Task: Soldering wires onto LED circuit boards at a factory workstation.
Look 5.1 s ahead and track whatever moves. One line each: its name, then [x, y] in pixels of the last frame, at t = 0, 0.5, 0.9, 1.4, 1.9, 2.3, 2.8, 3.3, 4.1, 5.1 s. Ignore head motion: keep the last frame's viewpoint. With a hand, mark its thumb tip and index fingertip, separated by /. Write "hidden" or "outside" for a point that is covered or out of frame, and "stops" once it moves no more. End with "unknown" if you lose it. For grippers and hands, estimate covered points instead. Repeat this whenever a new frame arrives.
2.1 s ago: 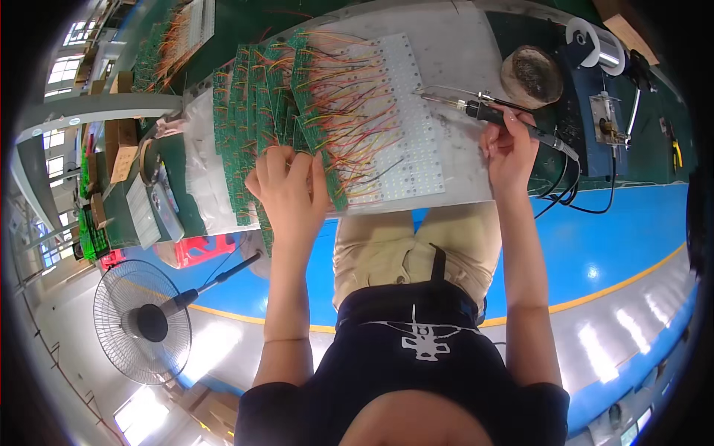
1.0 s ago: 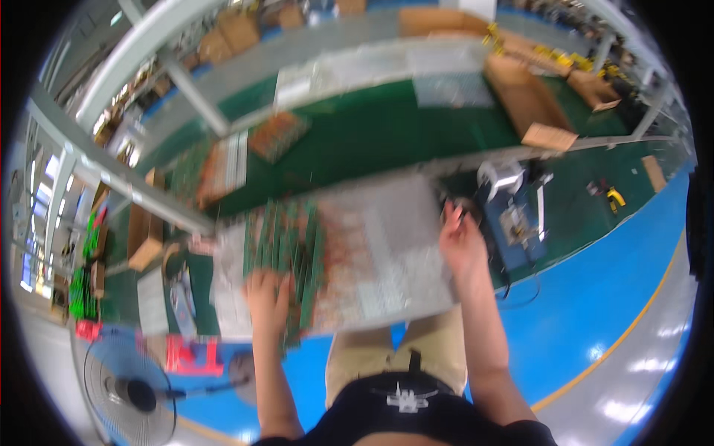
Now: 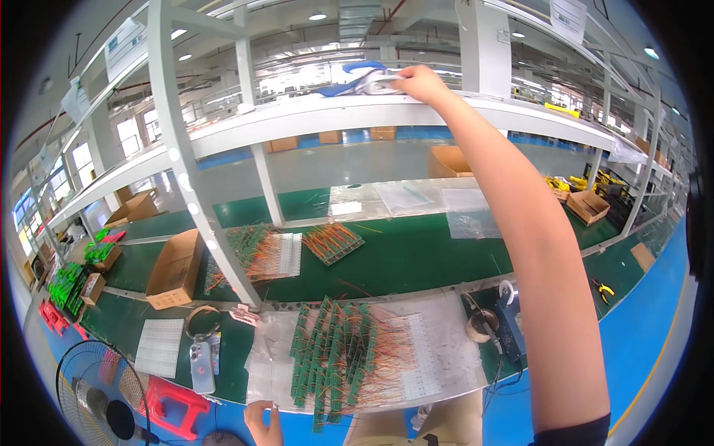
blue and white work glove: [374, 81] [450, 297] [469, 320] [395, 420] [382, 429] [372, 427] outside outside outside outside
blue and white work glove: [348, 83] [381, 280] [371, 345] stops
left hand: [275, 408]/[271, 404] [355, 410]/[370, 337] [393, 349]/[373, 311] [352, 444]/[343, 434] [376, 417]/[366, 413] [266, 435]/[301, 412] outside outside [136, 439]/[127, 419] outside
right hand: [391, 78]/[399, 68] [440, 246]/[414, 247] [487, 309]/[477, 294] [444, 383]/[431, 382] [411, 402]/[410, 390] [416, 413]/[408, 412] outside outside outside outside

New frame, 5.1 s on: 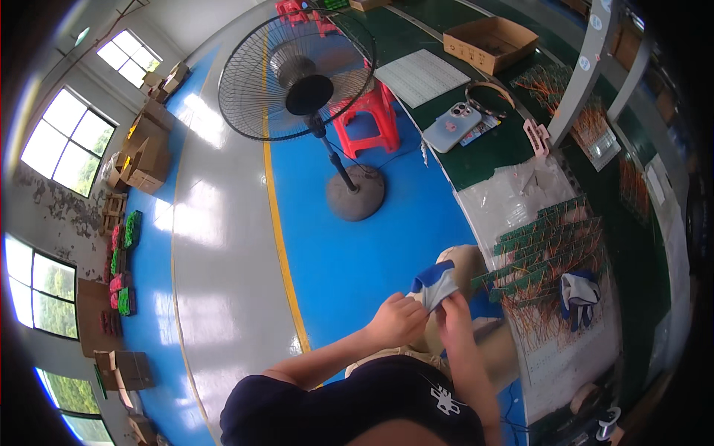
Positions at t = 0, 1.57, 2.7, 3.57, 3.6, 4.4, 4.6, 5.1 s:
blue and white work glove: [434, 285] [417, 300] [435, 293] [464, 317] [474, 318] hidden hidden hidden
blue and white work glove: [579, 297] [579, 297] [579, 297] [579, 297] [579, 297] [598, 284] [588, 267] [492, 260]
left hand: [422, 318]/[419, 317] [410, 276]/[436, 274] [422, 350]/[425, 349] [439, 379]/[445, 377] [440, 381]/[446, 378] [602, 253]/[596, 257] [585, 240]/[571, 250] [482, 256]/[488, 235]
right hand: [437, 296]/[430, 286] [409, 300]/[415, 279] [453, 276]/[427, 254] [486, 284]/[471, 259] [500, 289]/[486, 262] [599, 327]/[617, 304] [600, 305]/[621, 274] [512, 250]/[507, 241]

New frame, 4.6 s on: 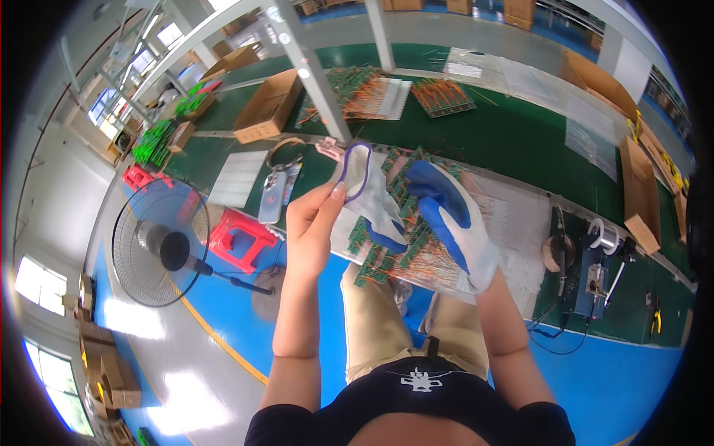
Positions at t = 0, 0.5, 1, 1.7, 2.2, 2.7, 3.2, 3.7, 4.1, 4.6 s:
blue and white work glove: [370, 201] [316, 263] [334, 297] [338, 307] [342, 328] [319, 324] [309, 333] [309, 341] [303, 330] [303, 329]
left hand: [340, 193]/[347, 207] [295, 268]/[277, 256] [324, 316]/[324, 311] [321, 333]/[337, 314] [345, 334]/[346, 320] [300, 316]/[319, 297] [291, 321]/[306, 302] [292, 332]/[301, 317] [283, 320]/[291, 304] [286, 323]/[293, 306]
right hand: [422, 206]/[422, 169] [320, 246]/[318, 243] [322, 289]/[320, 279] [339, 334]/[332, 311] [331, 356]/[326, 353] [322, 355]/[310, 349] [326, 368]/[313, 361] [321, 371]/[299, 362] [326, 366]/[313, 361] [327, 361]/[312, 356]

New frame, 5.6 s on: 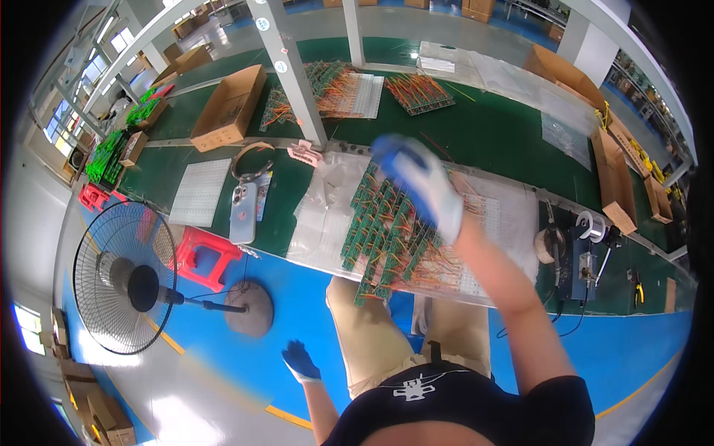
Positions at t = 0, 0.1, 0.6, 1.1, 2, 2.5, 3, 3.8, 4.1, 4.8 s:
green circuit board panel with orange wires: [419, 94] [419, 94] [418, 98] [419, 97] [407, 261] [419, 278] [396, 268] [403, 234] [396, 238] [383, 238]
left hand: [282, 352]/[291, 339] [301, 370]/[312, 363] [298, 344]/[304, 340] [285, 342]/[284, 335] [364, 255]/[359, 208] [378, 315]/[394, 277] [375, 276]/[372, 256] [360, 225]/[354, 221] [359, 225]/[358, 230] [344, 228]/[345, 215]
right hand: [391, 162]/[381, 150] [442, 104]/[426, 102] [442, 92]/[441, 101] [439, 83]/[444, 86] [432, 250]/[427, 230] [437, 295]/[419, 245] [405, 267]/[396, 243] [396, 207]/[376, 192] [400, 217]/[399, 207] [402, 206]/[388, 175]

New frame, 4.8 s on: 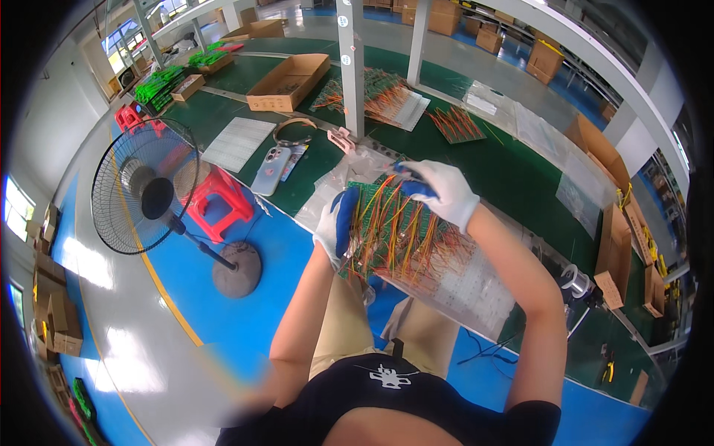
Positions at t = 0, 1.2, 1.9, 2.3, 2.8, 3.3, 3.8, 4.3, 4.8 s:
green circuit board panel with orange wires: [385, 223] [344, 244] [363, 235] [366, 225] [369, 216] [366, 217] [348, 200] [377, 233] [378, 241]
narrow circuit board strip with orange wires: hidden hidden hidden hidden hidden [350, 195] [485, 163] [467, 156] [467, 156]
left hand: [355, 203]/[359, 195] [299, 250]/[298, 230] [344, 228]/[351, 227] [342, 217]/[345, 219] [331, 205]/[338, 204] [332, 201]/[343, 204] [312, 204]/[320, 201] [356, 215]/[362, 212] [357, 224]/[366, 220]
right hand: [408, 196]/[404, 167] [504, 165]/[520, 174] [362, 221]/[354, 207] [356, 211]/[352, 201] [378, 204]/[365, 193] [382, 202]/[374, 185] [493, 154]/[505, 165] [371, 221]/[366, 203] [371, 222]/[362, 211]

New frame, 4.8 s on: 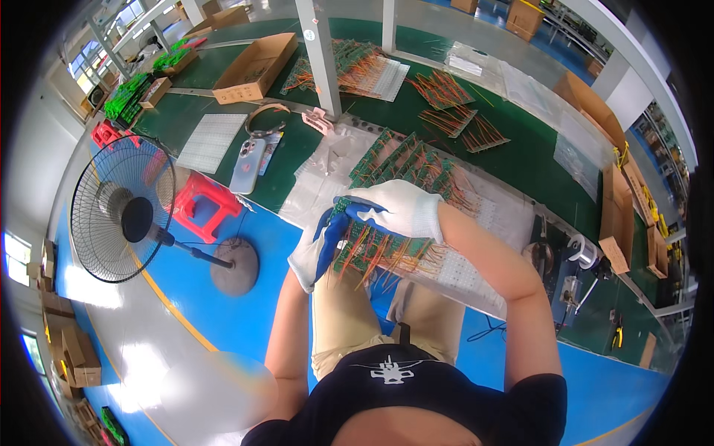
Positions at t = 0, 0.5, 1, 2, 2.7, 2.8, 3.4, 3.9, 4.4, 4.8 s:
green circuit board panel with orange wires: [368, 232] [375, 227] [357, 205] [345, 205] [349, 204] [348, 203] [342, 209] [344, 183] [334, 178] [328, 174]
left hand: [342, 217]/[353, 210] [349, 217]/[364, 219] [342, 202]/[355, 206] [349, 210]/[354, 212] [356, 214]/[357, 201] [359, 213]/[360, 203] [349, 210]/[351, 203] [332, 201]/[341, 186] [349, 194]/[353, 188] [343, 183]/[346, 180]
right hand: [358, 212]/[347, 200] [364, 214]/[359, 206] [359, 204]/[362, 193] [355, 208]/[354, 199] [370, 207]/[371, 198] [371, 205]/[372, 196] [363, 211]/[355, 193] [374, 200]/[371, 193] [372, 195]/[378, 188] [360, 182]/[366, 177]

